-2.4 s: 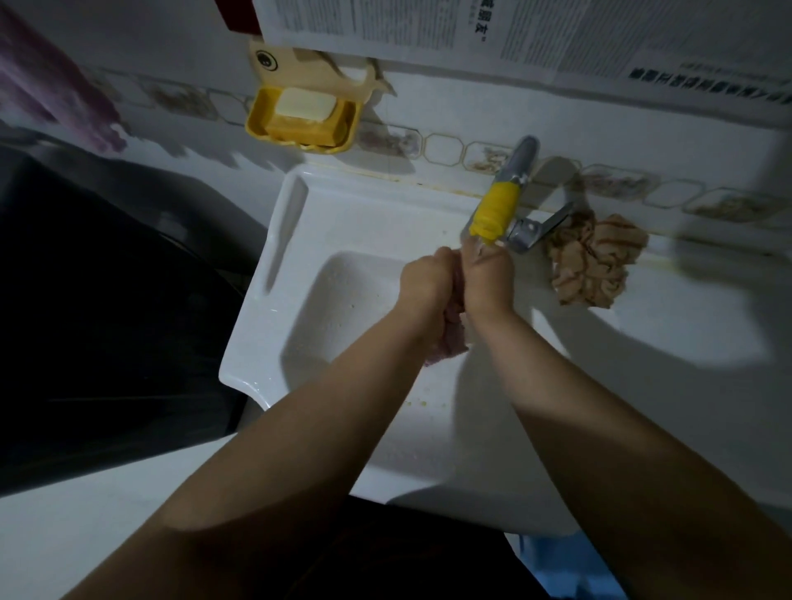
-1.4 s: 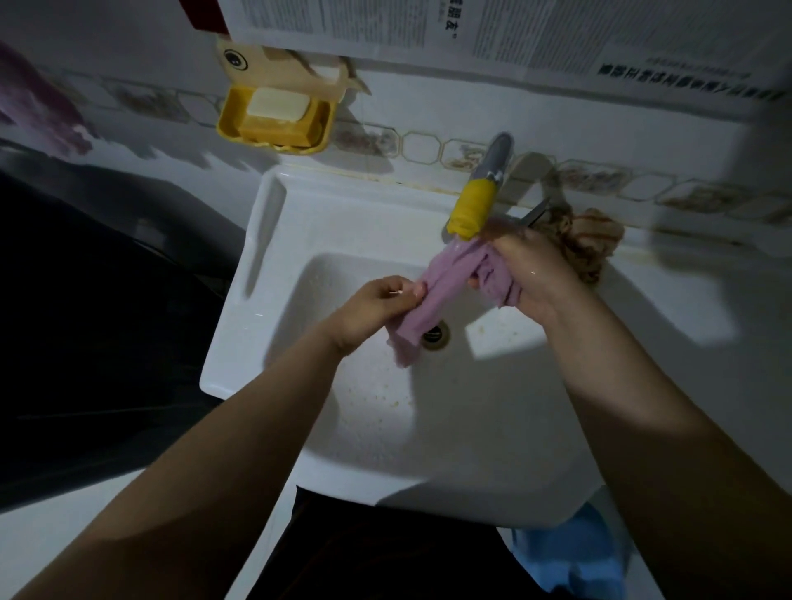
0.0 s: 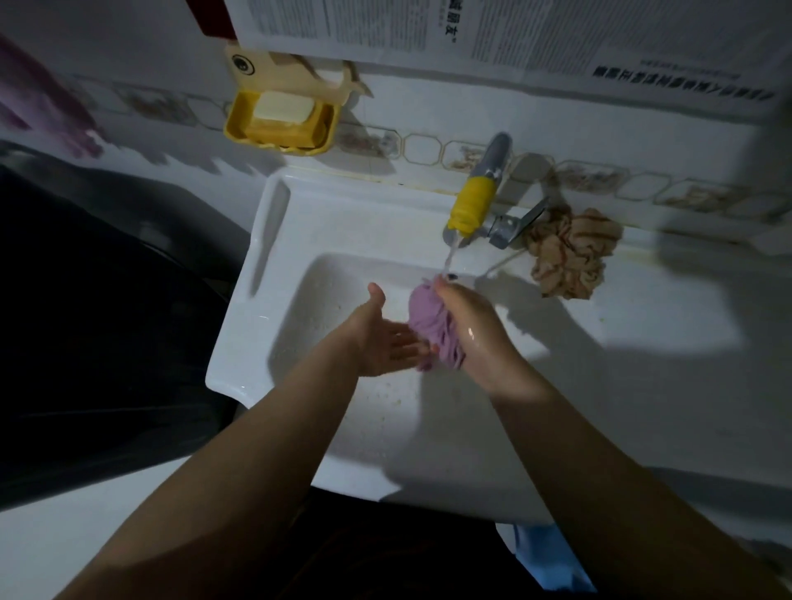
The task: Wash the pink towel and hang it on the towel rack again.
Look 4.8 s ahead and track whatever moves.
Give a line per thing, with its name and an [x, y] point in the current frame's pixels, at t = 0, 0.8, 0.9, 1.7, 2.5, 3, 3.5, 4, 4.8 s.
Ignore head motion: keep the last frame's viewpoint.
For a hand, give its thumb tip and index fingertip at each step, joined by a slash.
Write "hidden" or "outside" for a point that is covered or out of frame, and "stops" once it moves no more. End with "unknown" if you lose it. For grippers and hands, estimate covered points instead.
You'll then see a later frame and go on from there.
pink towel: [433, 322] [423, 276] [425, 272] [424, 271] [419, 291] [422, 298] [426, 306] [427, 285] [436, 338]
left hand: [383, 284]/[419, 335] [396, 267]/[411, 270] [402, 264]/[415, 275] [432, 270]/[431, 284] [411, 257]/[419, 263] unknown
right hand: [425, 278]/[414, 300] [446, 287]/[438, 282] [427, 283]/[430, 249] [448, 233]/[428, 242] [419, 258]/[421, 286] unknown

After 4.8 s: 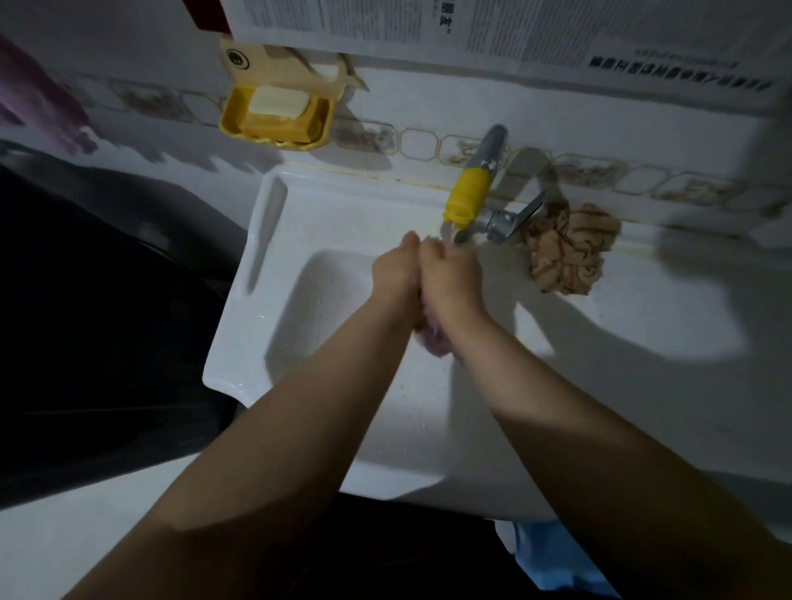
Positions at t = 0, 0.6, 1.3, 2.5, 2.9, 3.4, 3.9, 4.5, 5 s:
pink towel: [433, 334] [437, 295] [447, 258] [456, 298] [431, 301] [431, 286] [436, 282] [429, 268] [431, 251]
left hand: [429, 244]/[424, 251] [429, 229]/[459, 272] [436, 255]/[451, 280] [455, 280]/[455, 259] [453, 262]/[443, 252] [357, 274]/[349, 283] [417, 234]/[415, 290] [410, 260]/[417, 271] [427, 240]/[441, 298]
right hand: [428, 237]/[419, 268] [445, 240]/[434, 228] [434, 248]/[444, 229] [448, 330]/[482, 272] [408, 332]/[413, 330] [432, 296]/[425, 296] [422, 284]/[409, 289] [425, 264]/[444, 227] [431, 198]/[433, 224]

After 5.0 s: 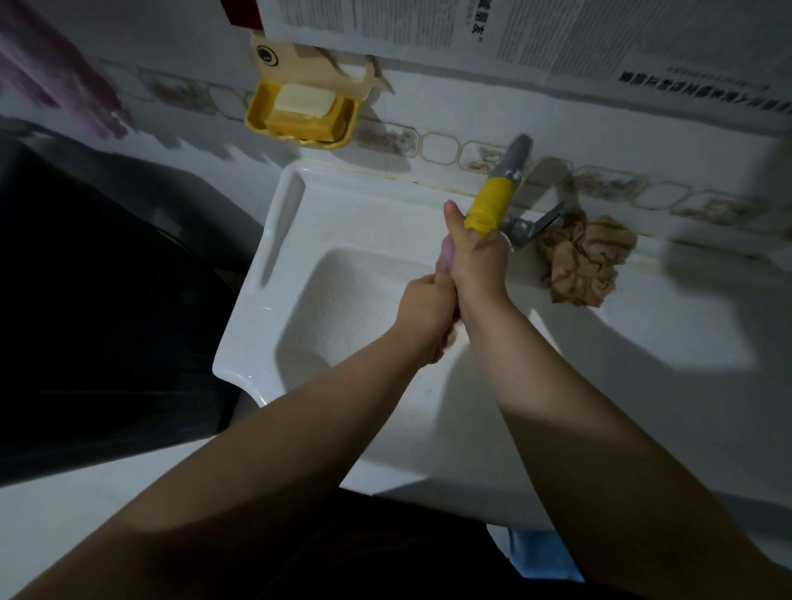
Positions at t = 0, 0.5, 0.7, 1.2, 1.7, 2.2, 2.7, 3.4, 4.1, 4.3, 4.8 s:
pink towel: [447, 255] [453, 268] [438, 278] [435, 269] [447, 258] [465, 270] [490, 278] [417, 318] [416, 325] [413, 347] [404, 293]
left hand: [444, 244]/[454, 303] [404, 270]/[417, 271] [426, 255]/[443, 259] unknown
right hand: [450, 202]/[450, 228] [472, 248]/[471, 231] [438, 251]/[445, 232] [412, 259]/[416, 222] [439, 223]/[446, 225] [519, 244]/[495, 253] [497, 246]/[515, 215] [394, 330]/[400, 300] [412, 340]/[422, 348] [387, 342]/[410, 344] [409, 323]/[435, 282]

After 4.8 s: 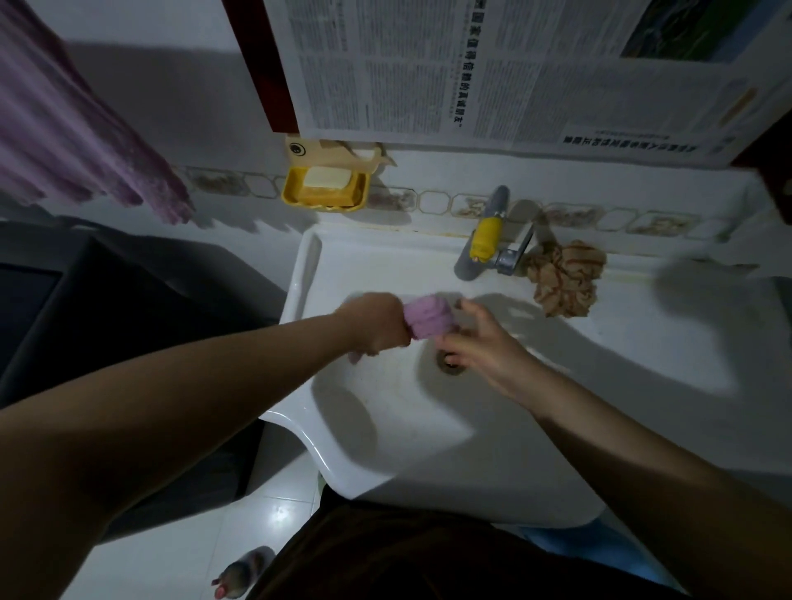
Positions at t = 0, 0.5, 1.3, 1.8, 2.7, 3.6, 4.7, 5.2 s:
pink towel: [424, 318] [407, 376] [444, 322] [435, 322] [417, 322] [144, 298] outside outside
left hand: [402, 335]/[391, 337] [435, 390]/[434, 383] unknown
right hand: [434, 340]/[448, 306] [440, 344]/[430, 338] [406, 345]/[420, 337] [414, 338]/[444, 343] [419, 327]/[427, 300] [129, 223]/[116, 225] outside outside

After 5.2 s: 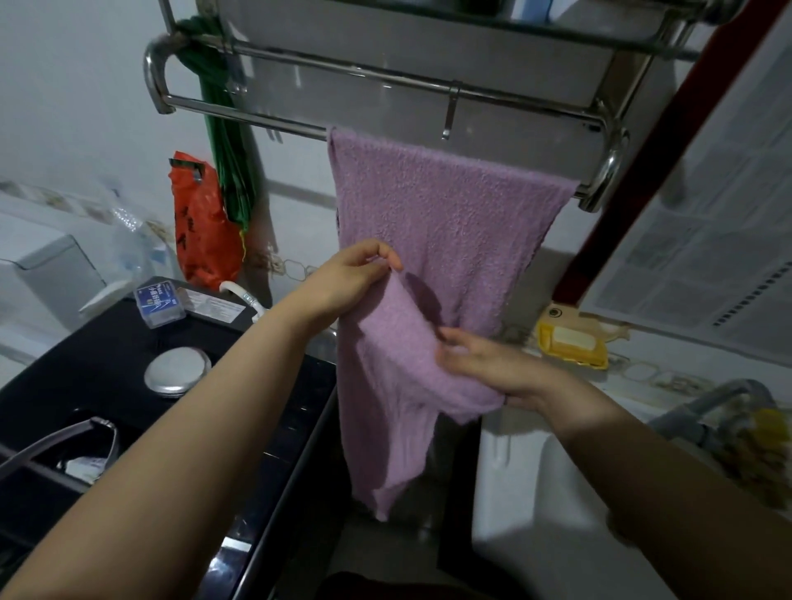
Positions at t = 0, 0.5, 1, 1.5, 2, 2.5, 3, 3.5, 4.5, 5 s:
pink towel: [398, 371] [505, 189] [540, 73] [547, 63] [508, 83] [486, 95] [473, 111] [476, 95] [431, 111] [438, 108]
left hand: [386, 261]/[401, 268] [412, 134]/[427, 146] [373, 95]/[338, 78] [493, 91]/[495, 100] [485, 156]/[497, 85] [470, 130]/[470, 128] [418, 73]/[410, 68] [442, 111]/[433, 62] [347, 53]/[340, 58] [329, 51]/[306, 47]
right hand: [429, 349]/[415, 341] [575, 124]/[518, 128] [597, 19]/outside [577, 9]/outside [514, 120]/[527, 71] [479, 87]/[470, 104] [532, 117]/[549, 114] [491, 128]/[526, 58] [515, 95]/[509, 104] [564, 95]/[561, 76]

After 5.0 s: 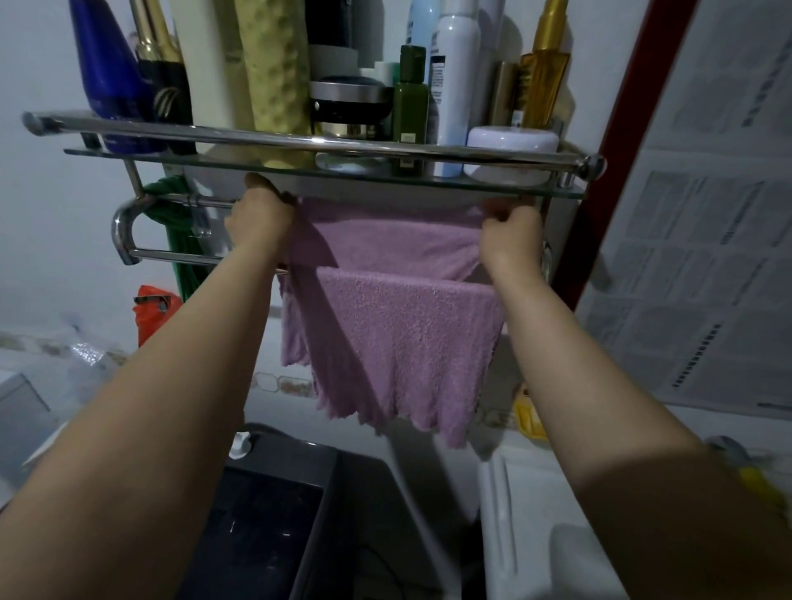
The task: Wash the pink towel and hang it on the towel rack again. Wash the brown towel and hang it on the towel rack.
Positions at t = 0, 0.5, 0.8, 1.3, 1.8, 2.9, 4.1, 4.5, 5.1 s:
pink towel: [386, 239] [385, 242] [399, 243] [413, 245] [449, 259] hidden hidden hidden hidden
brown striped towel: hidden hidden hidden hidden hidden [781, 512] [789, 576] [688, 592] [687, 568]
left hand: [285, 199]/[264, 196] [302, 207]/[308, 199] [338, 209]/[332, 203] [361, 228]/[348, 214] [569, 356]/[572, 341] [699, 513]/[691, 504] [770, 570]/[776, 566] [686, 555]/[690, 550] [674, 540]/[665, 532]
right hand: [490, 219]/[484, 204] [483, 236]/[492, 222] [483, 223]/[493, 220] [459, 243]/[481, 227] [596, 360]/[589, 335] [762, 517]/[758, 510] outside/[776, 514] outside/[694, 583] [787, 539]/[770, 538]

